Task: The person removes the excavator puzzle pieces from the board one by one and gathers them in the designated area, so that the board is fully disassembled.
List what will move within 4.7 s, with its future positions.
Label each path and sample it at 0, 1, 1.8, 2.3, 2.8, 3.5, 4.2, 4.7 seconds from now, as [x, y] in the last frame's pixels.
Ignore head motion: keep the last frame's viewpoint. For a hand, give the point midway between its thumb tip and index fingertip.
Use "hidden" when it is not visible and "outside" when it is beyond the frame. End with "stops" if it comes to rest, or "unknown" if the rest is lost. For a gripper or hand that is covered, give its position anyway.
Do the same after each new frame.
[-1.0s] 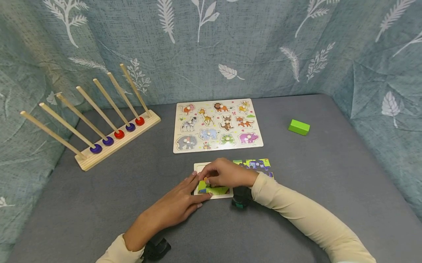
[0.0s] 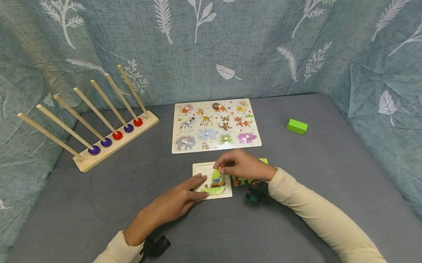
green and blue corner puzzle piece: [217, 177] [243, 190] [243, 195] stops
right hand: [209, 169] [231, 181] [231, 187] [228, 180] [212, 183] [204, 183] [203, 185] [201, 186]

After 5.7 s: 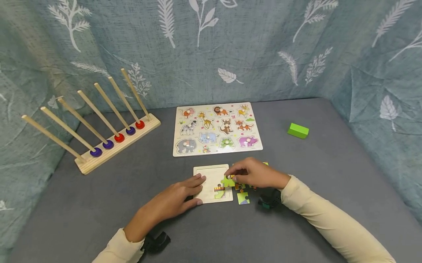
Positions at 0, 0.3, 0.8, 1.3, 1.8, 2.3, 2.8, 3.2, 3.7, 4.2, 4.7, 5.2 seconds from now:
green edge puzzle piece with tabs: [228, 181] [234, 179] [247, 185] [254, 191] [257, 195] stops
right hand: [220, 176] [226, 174] [239, 180] [246, 187] [248, 191] [250, 188] [249, 186] [238, 183] [219, 183] [214, 182] stops

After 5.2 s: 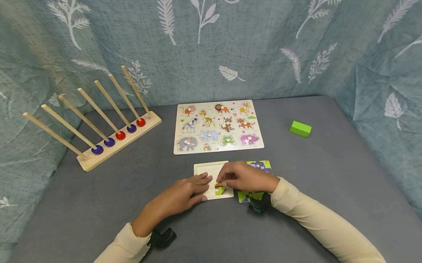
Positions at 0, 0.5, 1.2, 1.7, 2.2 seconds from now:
green and orange corner puzzle piece: [220, 188] [219, 189] [225, 190] [240, 189] [253, 192]
right hand: [212, 182] [211, 185] [215, 181] [229, 181] [242, 185]

